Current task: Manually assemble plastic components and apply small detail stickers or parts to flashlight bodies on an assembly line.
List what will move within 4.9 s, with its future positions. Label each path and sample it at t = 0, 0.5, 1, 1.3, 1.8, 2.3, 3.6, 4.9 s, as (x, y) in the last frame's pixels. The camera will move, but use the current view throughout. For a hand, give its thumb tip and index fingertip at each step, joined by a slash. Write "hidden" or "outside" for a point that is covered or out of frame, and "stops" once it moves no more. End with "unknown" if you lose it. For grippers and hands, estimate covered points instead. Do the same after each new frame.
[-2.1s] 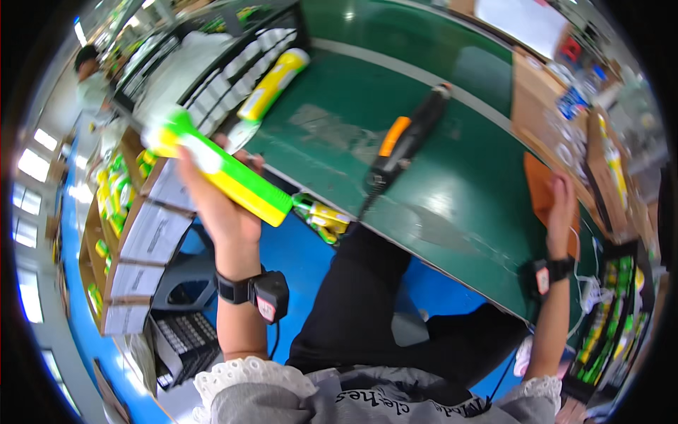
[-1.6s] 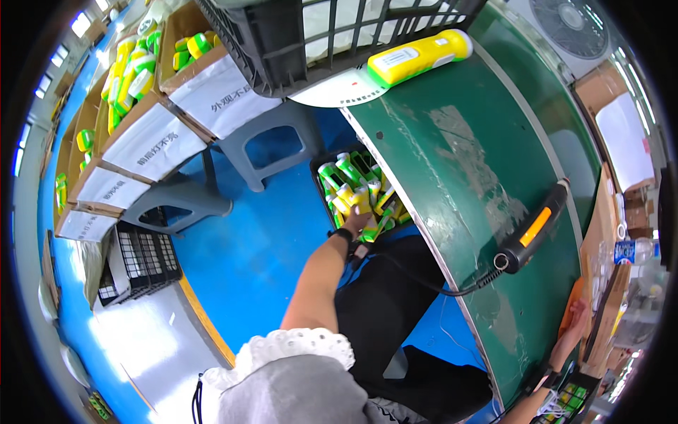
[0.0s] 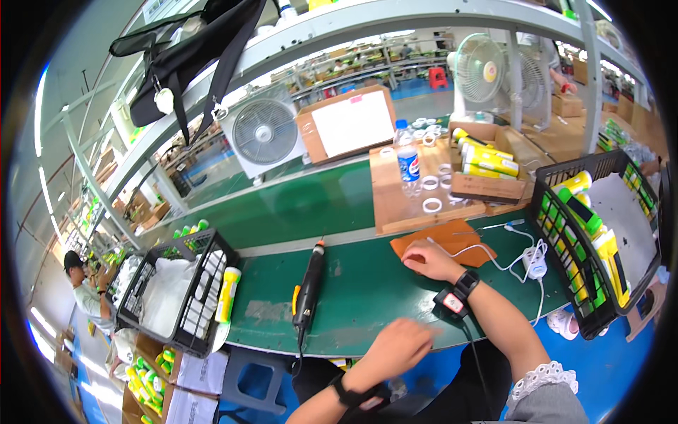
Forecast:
white charging cable: (479, 247) (479, 247) (483, 247) (484, 248) (478, 245) (483, 234) (481, 247) (482, 247)
left hand: (430, 342)/(435, 332) (417, 234)/(421, 234) (412, 248)/(404, 232) (410, 241)/(401, 228) (416, 240)/(401, 220) (419, 232)/(413, 225) (423, 235)/(426, 232) (425, 238)/(426, 236)
right hand: (407, 265)/(408, 261) (411, 263)/(412, 252) (429, 244)/(429, 229) (437, 247)/(434, 235) (424, 236)/(424, 230) (431, 231)/(430, 227) (434, 235)/(429, 233) (437, 234)/(433, 235)

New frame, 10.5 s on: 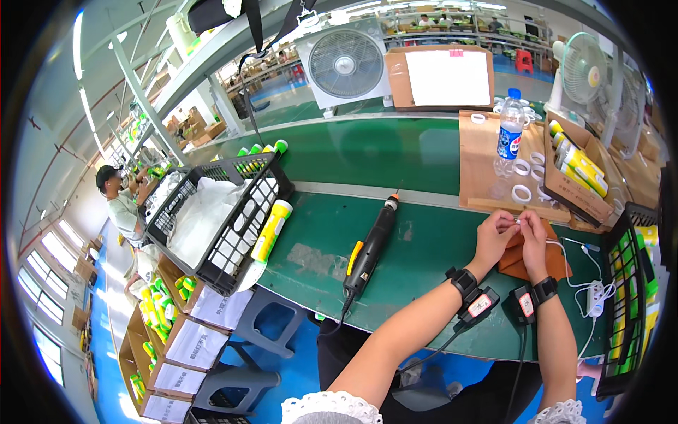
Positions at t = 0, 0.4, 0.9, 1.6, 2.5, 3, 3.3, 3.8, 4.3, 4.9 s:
right hand: (525, 221)/(524, 220) (528, 219)/(526, 221) (527, 221)/(525, 221) (523, 223)/(522, 225) (523, 223)/(522, 223) (518, 229)/(517, 229) (525, 224)/(526, 224) (513, 232)/(515, 230) (513, 225)/(521, 226) (514, 224)/(520, 222)

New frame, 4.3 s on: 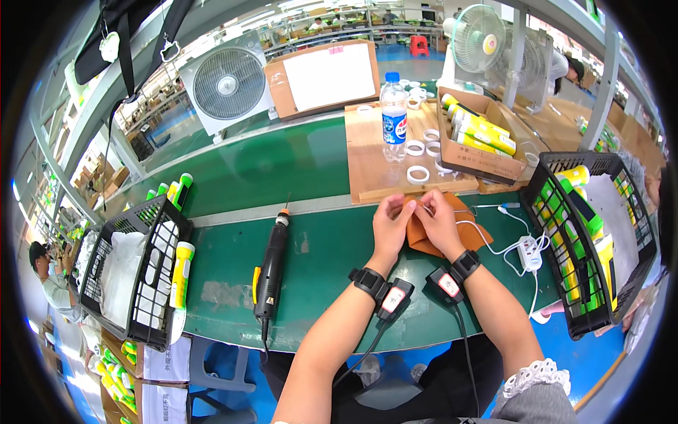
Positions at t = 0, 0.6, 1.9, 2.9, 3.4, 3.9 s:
left hand: (412, 202)/(405, 197) (408, 204)/(405, 197) (413, 204)/(412, 202) (404, 200)/(407, 201) (405, 202)/(405, 201) (399, 205)/(401, 205)

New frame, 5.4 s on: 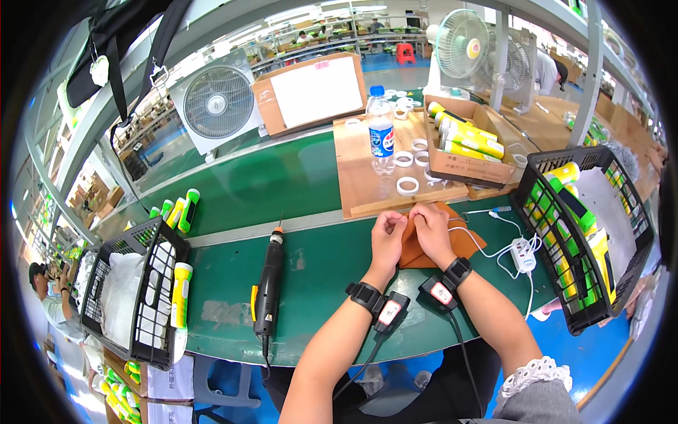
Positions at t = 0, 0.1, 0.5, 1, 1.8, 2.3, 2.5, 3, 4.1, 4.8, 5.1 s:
left hand: (405, 217)/(403, 217) (404, 217)/(403, 217) (391, 213)/(397, 215) (343, 209)/(384, 190) (346, 210)/(384, 190) (366, 208)/(388, 194) (377, 210)/(388, 208) (367, 208)/(389, 214) (369, 209)/(393, 203) (369, 208)/(392, 204) (378, 209)/(393, 208)
right hand: (416, 215)/(412, 218) (418, 215)/(414, 219) (423, 212)/(424, 200) (434, 200)/(413, 211) (442, 194)/(399, 190) (426, 204)/(389, 200) (407, 232)/(382, 214) (402, 251)/(377, 222) (392, 256)/(380, 214) (394, 255)/(380, 213) (392, 253)/(385, 209)

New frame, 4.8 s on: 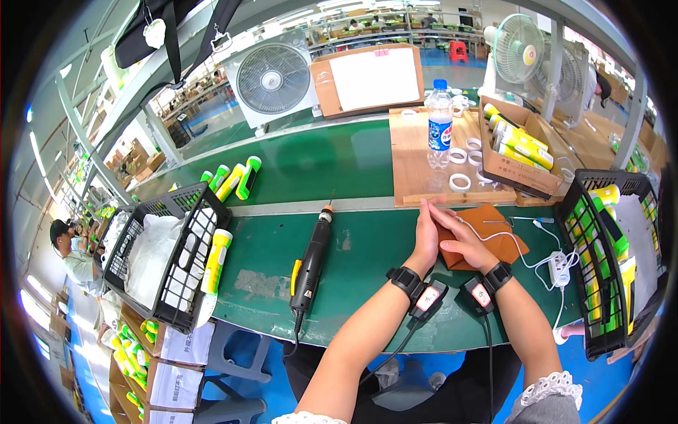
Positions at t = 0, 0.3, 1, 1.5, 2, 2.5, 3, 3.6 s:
left hand: (422, 199)/(444, 198) (430, 201)/(444, 202) (427, 201)/(444, 205) (424, 201)/(444, 199) (439, 203)/(445, 181) (464, 224)/(441, 182) (463, 216)/(439, 181) (459, 218)/(428, 185)

